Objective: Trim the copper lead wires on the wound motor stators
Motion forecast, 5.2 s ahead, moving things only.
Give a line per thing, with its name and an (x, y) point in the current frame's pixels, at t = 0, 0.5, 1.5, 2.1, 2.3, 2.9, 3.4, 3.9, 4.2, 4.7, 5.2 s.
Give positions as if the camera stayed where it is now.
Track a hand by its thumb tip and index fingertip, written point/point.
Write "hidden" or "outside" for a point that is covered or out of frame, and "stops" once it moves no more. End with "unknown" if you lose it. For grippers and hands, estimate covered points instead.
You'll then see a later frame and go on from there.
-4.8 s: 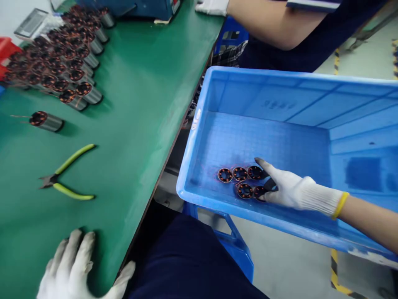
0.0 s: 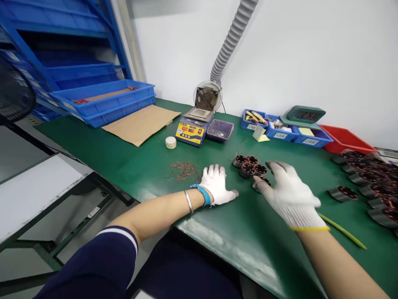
copper-wound steel stator: (239, 162) (238, 163) (230, 199) (231, 201) (231, 201) (229, 201) (228, 198) (228, 203) stops
copper-wound steel stator: (261, 184) (272, 181) stops
left hand: (237, 190)/(223, 166) (241, 170)/(233, 145) (225, 185)/(229, 160) (238, 208)/(237, 178) (236, 209)/(235, 183) (228, 207)/(238, 179) (229, 206)/(236, 196) (235, 211)/(233, 201) (234, 212)/(237, 200) (231, 210)/(233, 204) (235, 203)/(231, 205)
right hand: (250, 177)/(255, 169) (232, 190)/(233, 179) (242, 193)/(236, 185) (245, 199)/(246, 205) (242, 199)/(244, 206) (244, 193)/(243, 200) (244, 217)/(246, 229) unknown

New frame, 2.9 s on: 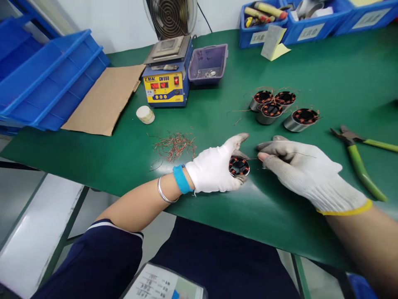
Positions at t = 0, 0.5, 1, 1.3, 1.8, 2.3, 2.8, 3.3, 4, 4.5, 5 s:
copper-wound steel stator: (238, 167) (236, 163) (238, 169) (238, 171) (238, 173) (236, 170) (236, 173) (239, 176) (239, 178) (242, 178) (249, 177)
left hand: (238, 178)/(246, 135) (239, 174)/(247, 157) (249, 179)/(244, 166) (247, 181)/(249, 163) (243, 179)/(245, 168) (247, 169)/(242, 172) (248, 176)/(243, 178) (248, 174)/(245, 176) (251, 201)/(235, 167) (247, 191)/(239, 170) (253, 182)/(246, 164)
right hand: (258, 152)/(258, 160) (263, 189)/(267, 199) unknown

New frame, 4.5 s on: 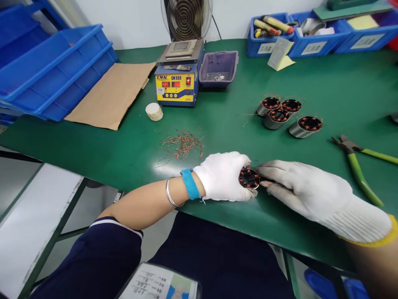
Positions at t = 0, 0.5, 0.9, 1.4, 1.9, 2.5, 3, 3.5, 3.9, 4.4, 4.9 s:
copper-wound steel stator: (249, 179) (257, 177) (265, 170) (261, 163) (270, 173) (271, 186) (279, 181) (280, 188) (276, 173) (256, 174) (248, 172)
left hand: (254, 191)/(246, 171) (262, 182)/(255, 165) (294, 193)/(269, 168) (278, 185)/(260, 155) (279, 153)/(273, 185) (283, 157)/(263, 183) (287, 164)/(284, 176) unknown
right hand: (263, 180)/(252, 173) (266, 169)/(275, 187) (279, 170)/(290, 195) (275, 168)/(277, 183) (284, 175)/(297, 195) (297, 181)/(302, 200) (316, 180)/(302, 196) (313, 181)/(306, 201) (295, 173)/(296, 192) (268, 173)/(279, 190) (283, 196)/(291, 201)

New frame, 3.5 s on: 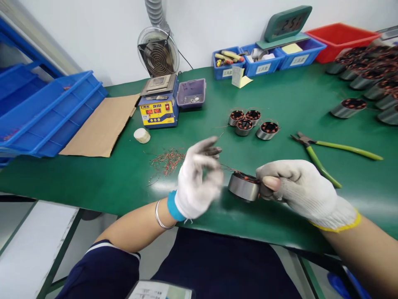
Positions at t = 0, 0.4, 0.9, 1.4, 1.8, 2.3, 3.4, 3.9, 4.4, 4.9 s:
copper-wound steel stator: (244, 186) (240, 174) (232, 177) (229, 177) (225, 168) (224, 176) (225, 173) (227, 185) stops
right hand: (258, 177)/(269, 194) (248, 172)/(261, 188) (238, 175)/(253, 188) (257, 193)/(267, 196) (243, 163)/(241, 154) (235, 177)/(230, 150) (236, 181)/(225, 159) (241, 185)/(227, 167) (241, 181)/(228, 155) (242, 174)/(234, 164)

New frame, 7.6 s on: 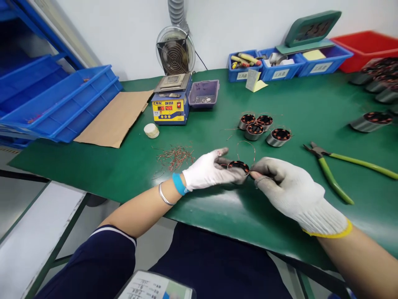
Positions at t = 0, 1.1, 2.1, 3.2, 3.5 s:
copper-wound steel stator: (238, 171) (244, 176) (243, 166) (230, 175) (233, 179)
left hand: (248, 171)/(238, 158) (249, 172)/(246, 179) (242, 171)/(236, 161) (239, 188)/(233, 145) (233, 191)/(242, 146)
right hand: (252, 174)/(253, 178) (255, 175)/(263, 185) (259, 175)/(258, 180) (245, 173)/(237, 158) (246, 164)/(240, 148)

